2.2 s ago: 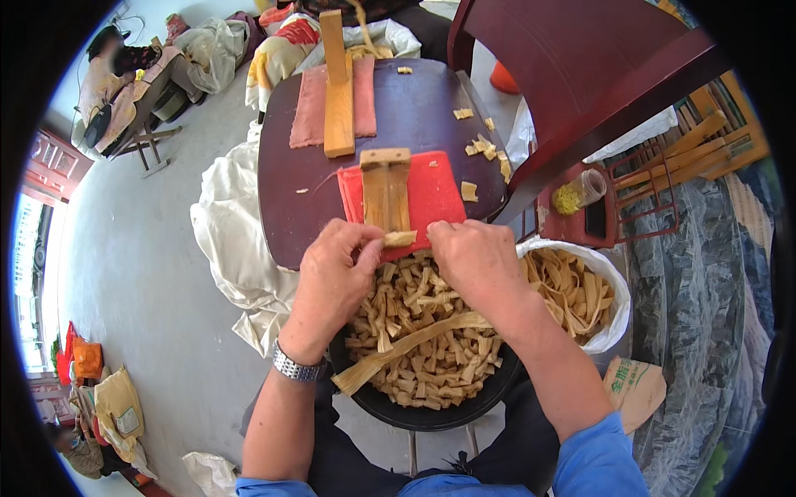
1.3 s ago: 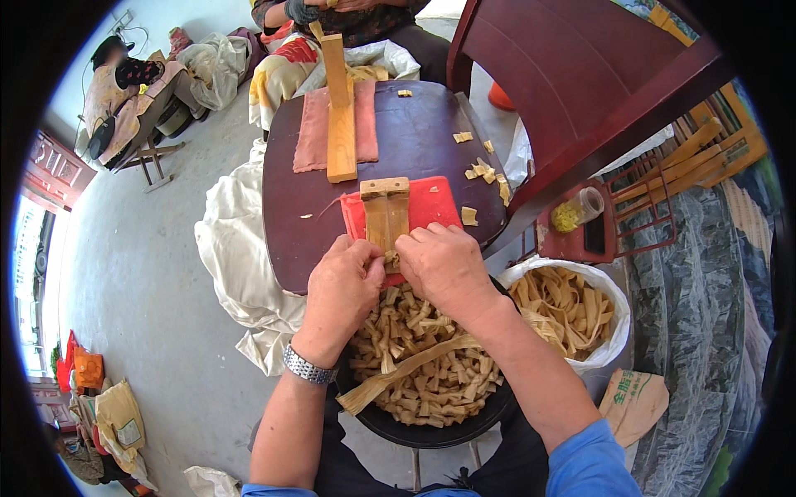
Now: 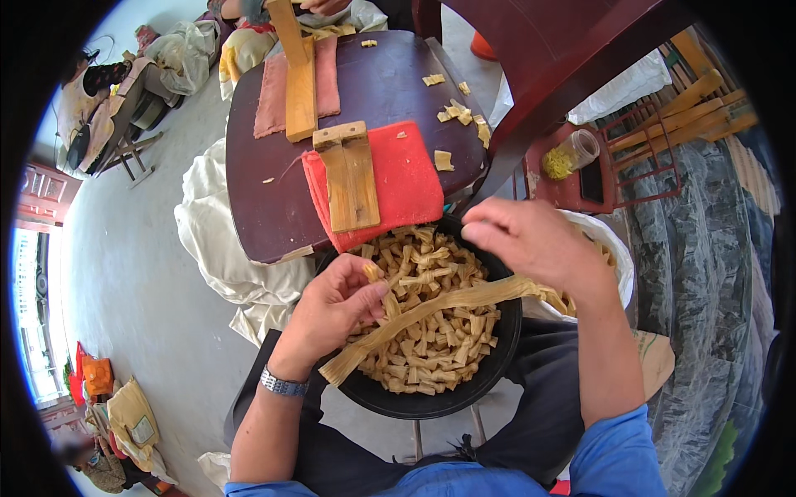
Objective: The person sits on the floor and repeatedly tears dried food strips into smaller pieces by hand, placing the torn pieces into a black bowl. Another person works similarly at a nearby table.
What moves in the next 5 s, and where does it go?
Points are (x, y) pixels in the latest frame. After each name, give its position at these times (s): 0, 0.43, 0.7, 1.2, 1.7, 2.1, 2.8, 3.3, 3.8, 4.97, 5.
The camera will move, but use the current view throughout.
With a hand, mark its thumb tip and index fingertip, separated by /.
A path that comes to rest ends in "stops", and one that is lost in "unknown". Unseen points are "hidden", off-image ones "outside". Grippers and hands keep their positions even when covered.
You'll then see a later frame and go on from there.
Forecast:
short knotted tofu skin strip: (382, 290) (372, 266) (369, 266) (356, 295) (366, 251) (345, 207) (369, 274) hidden hidden hidden hidden
long tan tofu skin strip: (429, 307) (429, 307) (429, 307) (429, 307) (429, 307) (429, 307) (429, 307) (426, 320) (454, 334) (441, 332) (438, 333)
left hand: (380, 287)/(375, 282) (370, 269)/(371, 255) (345, 259)/(367, 255) (332, 251)/(355, 267) (347, 256)/(355, 242) (324, 221)/(330, 214) (352, 276)/(356, 260) (360, 288)/(358, 274) (402, 372)/(401, 333) (400, 330)/(399, 338) (398, 332)/(400, 339)
right hand: (474, 236)/(476, 226) (393, 276)/(403, 268) (390, 276)/(404, 270) (373, 332)/(392, 326) (388, 256)/(380, 237) (381, 216)/(370, 177) (438, 264)/(446, 258) (454, 300)/(463, 297) (454, 318)/(458, 306) (436, 328)/(433, 307) (437, 329)/(437, 312)

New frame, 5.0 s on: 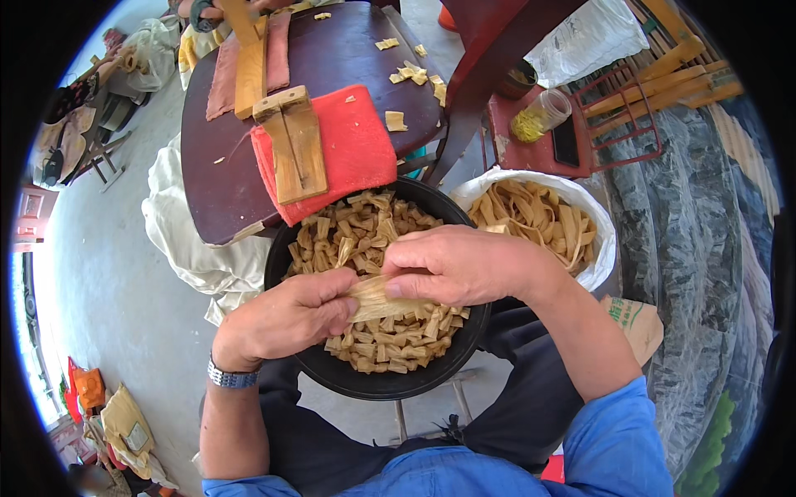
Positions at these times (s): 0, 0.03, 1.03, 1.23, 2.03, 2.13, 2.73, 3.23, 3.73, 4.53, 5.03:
long tan tofu skin strip: (379, 298) (376, 299) (299, 297) (268, 289) (172, 246) (152, 238) (165, 235) (210, 249) (184, 246) (285, 292) (291, 376)
left hand: (356, 304)/(357, 312) (354, 305)/(358, 314) (326, 299)/(347, 304) (322, 281)/(334, 281) (332, 267)/(354, 260) (321, 249)/(347, 249) (326, 266)/(335, 238) (327, 250)/(329, 245) (315, 249)/(334, 217) (360, 308)/(355, 311) (347, 350)/(378, 368)
right hand: (393, 299)/(391, 277) (395, 301)/(397, 283) (381, 295)/(399, 285) (373, 277)/(398, 286) (342, 272)/(317, 232) (341, 266)/(319, 227) (339, 240)/(338, 239) (341, 275)/(350, 255) (338, 277)/(352, 255) (371, 290)/(395, 291) (368, 359)/(362, 350)

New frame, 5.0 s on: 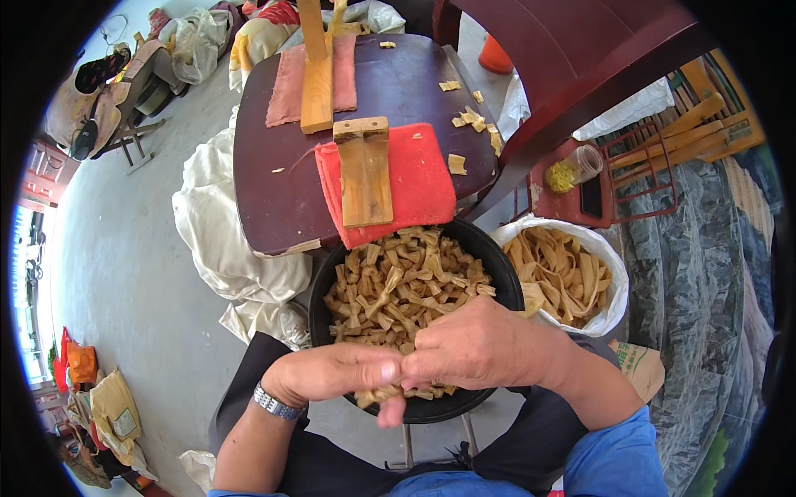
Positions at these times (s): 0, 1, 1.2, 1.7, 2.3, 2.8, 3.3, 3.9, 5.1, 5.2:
long tan tofu skin strip: (383, 393) (392, 311) (439, 261) (393, 275) (395, 290) (420, 292) (426, 326) (411, 337) (417, 316) (407, 259)
left hand: (401, 373)/(421, 391) (290, 310)/(309, 306) (342, 302)/(359, 285) (387, 285)/(409, 273) (393, 294)/(384, 283) (414, 334)/(416, 301) (401, 357)/(385, 354) (420, 351)/(404, 345) (389, 322)/(388, 324) (370, 264)/(374, 263)
right hand: (421, 382)/(417, 373) (478, 330)/(484, 332) (537, 268)/(476, 286) (415, 306)/(409, 228) (406, 314)/(417, 285) (417, 297)/(419, 291) (445, 332)/(447, 326) (415, 342)/(427, 333) (430, 341)/(433, 319) (427, 288)/(426, 263)

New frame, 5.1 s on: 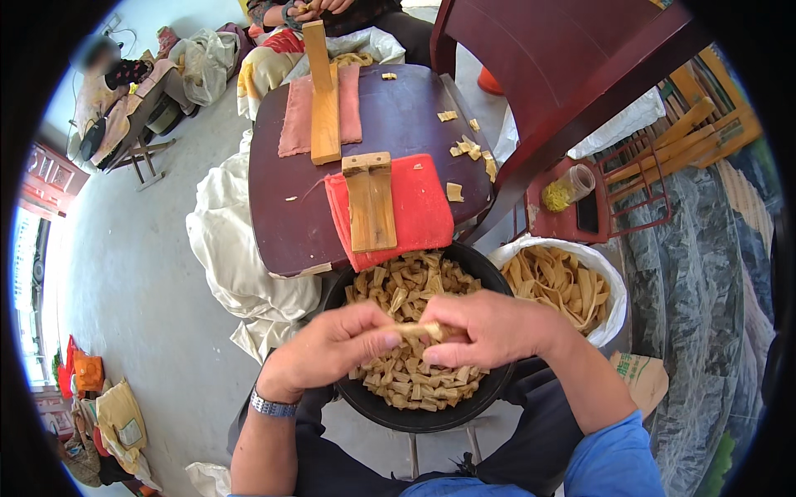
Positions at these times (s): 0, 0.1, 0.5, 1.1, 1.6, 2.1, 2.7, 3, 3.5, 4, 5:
long tan tofu skin strip: (418, 331) (408, 280) (383, 205) (372, 258) (377, 212) (399, 240) hidden hidden hidden hidden hidden
long tan tofu skin strip: hidden hidden hidden hidden hidden hidden (390, 251) (390, 248) (416, 332) (411, 345) (413, 352)
left hand: (393, 336)/(392, 338) (375, 284)/(379, 283) (353, 202)/(357, 207) (363, 238)/(364, 245) (354, 209)/(353, 212) (357, 241)/(350, 252) (365, 256)/(396, 265) (375, 266)/(394, 262) (400, 350)/(408, 357) (376, 351)/(377, 358) (377, 360)/(377, 368)
right hand: (429, 353)/(433, 333) (426, 305)/(426, 283) (408, 207)/(430, 214) (388, 262)/(411, 260) (402, 221)/(401, 208) (415, 246)/(417, 237) (354, 391)/(332, 381) (368, 389)/(347, 355) (418, 353)/(405, 324) (448, 349)/(442, 346) (452, 352)/(448, 342)

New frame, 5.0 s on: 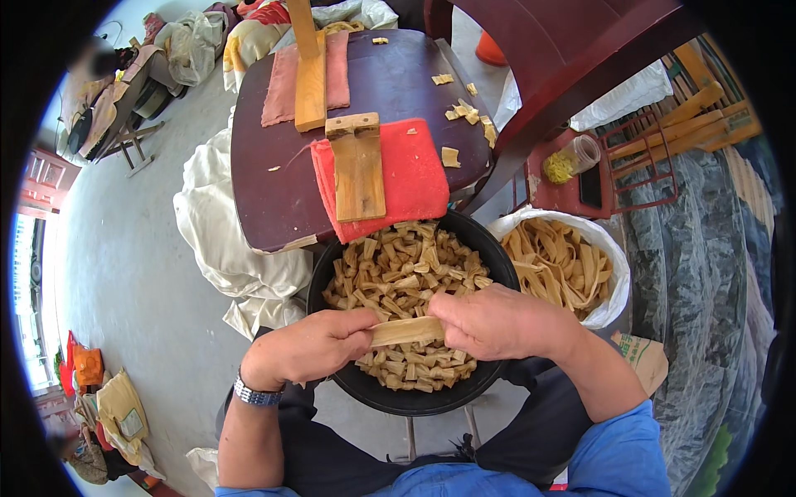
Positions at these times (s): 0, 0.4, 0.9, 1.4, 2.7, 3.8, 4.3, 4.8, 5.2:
long tan tofu skin strip: (407, 331) (401, 327) (413, 330) (389, 280) (396, 273) (409, 324) (394, 345) (394, 357) (390, 292)
left hand: (368, 340)/(368, 348) (366, 327)/(375, 342) (393, 330)/(392, 339) (340, 282)/(353, 276) (396, 288)/(398, 278) (414, 350)/(398, 349) (398, 343)/(404, 361) (376, 361)/(365, 366) (330, 292)/(346, 297)
right hand: (449, 331)/(445, 320) (434, 336)/(456, 319) (427, 344)/(437, 337) (438, 276)/(449, 306) (406, 293)/(418, 280) (422, 333)/(424, 344) (411, 344)/(417, 332) (424, 374)/(451, 356) (440, 306)/(458, 308)

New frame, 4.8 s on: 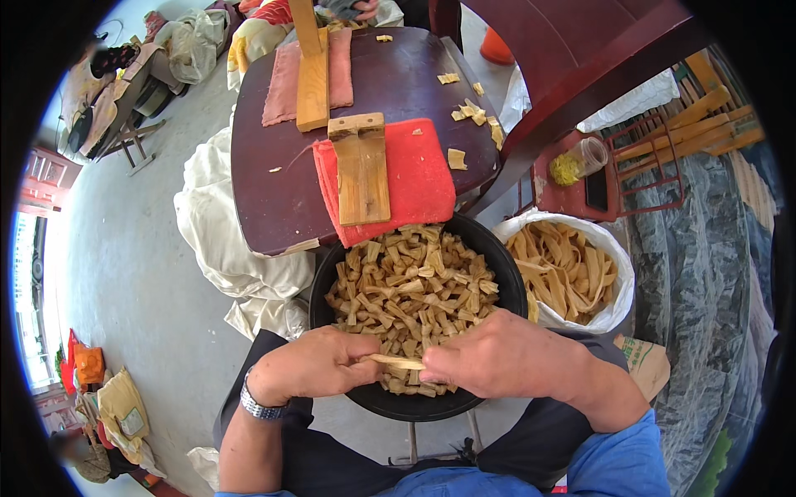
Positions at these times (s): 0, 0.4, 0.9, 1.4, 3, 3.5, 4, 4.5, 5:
long tan tofu skin strip: (398, 363) (395, 298) (409, 284) (391, 301) (405, 339) (409, 335) (405, 344) (403, 285) (376, 164)
left hand: (380, 366)/(368, 371) (333, 298)/(350, 303) (420, 339)/(435, 313) (390, 311)/(414, 301) (427, 359)/(415, 318) (418, 345)/(415, 345) (369, 364)/(373, 355) (382, 299)/(379, 298) (338, 166)/(341, 163)
right hand: (428, 380)/(456, 363) (447, 314)/(464, 314) (430, 319)/(401, 287) (408, 314)/(408, 306) (418, 338)/(425, 324) (421, 347)/(411, 317) (444, 342)/(454, 335) (422, 308)/(419, 277) (407, 169)/(430, 175)

